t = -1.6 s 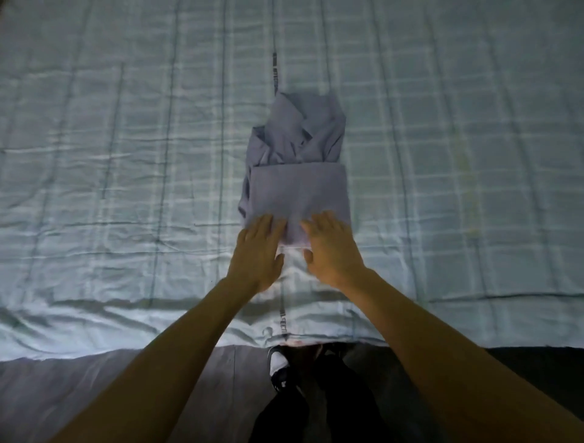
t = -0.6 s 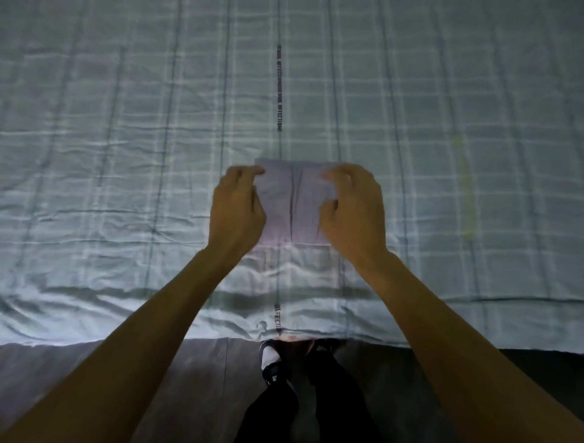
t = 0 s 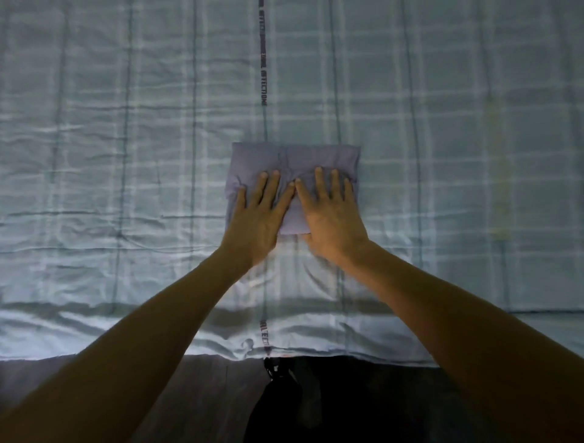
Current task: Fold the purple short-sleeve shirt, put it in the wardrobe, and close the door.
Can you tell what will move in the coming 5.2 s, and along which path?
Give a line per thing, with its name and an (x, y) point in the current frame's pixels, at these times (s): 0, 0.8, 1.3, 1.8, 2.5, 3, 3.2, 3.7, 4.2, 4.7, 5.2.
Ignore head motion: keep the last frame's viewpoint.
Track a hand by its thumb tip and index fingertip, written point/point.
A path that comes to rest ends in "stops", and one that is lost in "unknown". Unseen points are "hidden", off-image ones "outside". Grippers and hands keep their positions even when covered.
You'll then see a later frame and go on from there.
purple short-sleeve shirt: (293, 187) outside hidden hidden hidden hidden hidden hidden hidden hidden hidden
right hand: (310, 227)/(305, 181) outside unknown

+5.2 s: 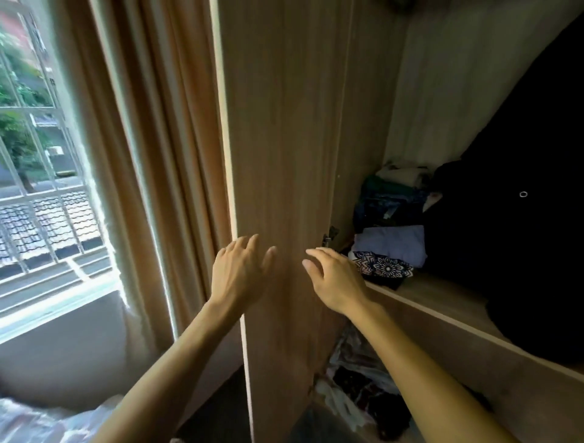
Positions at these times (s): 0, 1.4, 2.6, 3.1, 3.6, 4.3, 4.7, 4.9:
wooden wardrobe door: (283, 201) (364, 180) (392, 177) (382, 197) stops
left hand: (272, 247)/(257, 238) (385, 270)/(383, 221) (460, 242)/(477, 200) (509, 260)/(510, 237) outside outside outside outside
right hand: (305, 258)/(307, 248) (397, 263)/(404, 249) (478, 227)/(487, 221) (527, 265)/(537, 257) outside outside outside outside

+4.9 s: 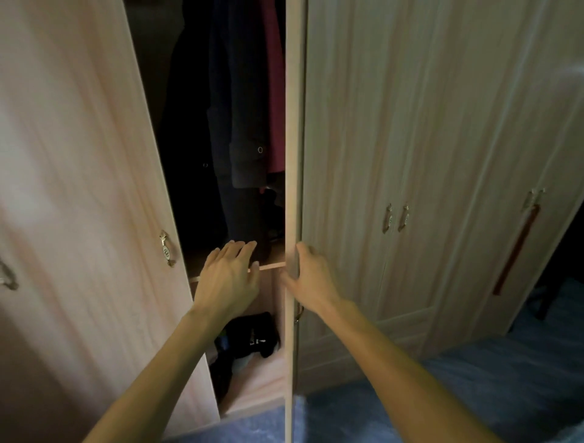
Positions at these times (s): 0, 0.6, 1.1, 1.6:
wooden wardrobe door: (294, 201) (253, 173) (248, 172) (256, 164)
left hand: (256, 264)/(251, 242) (174, 239)/(175, 228) (152, 223)/(154, 212) (150, 216)/(151, 204)
right hand: (280, 267)/(291, 252) (186, 245)/(194, 210) (167, 222)/(175, 193) (170, 213)/(176, 188)

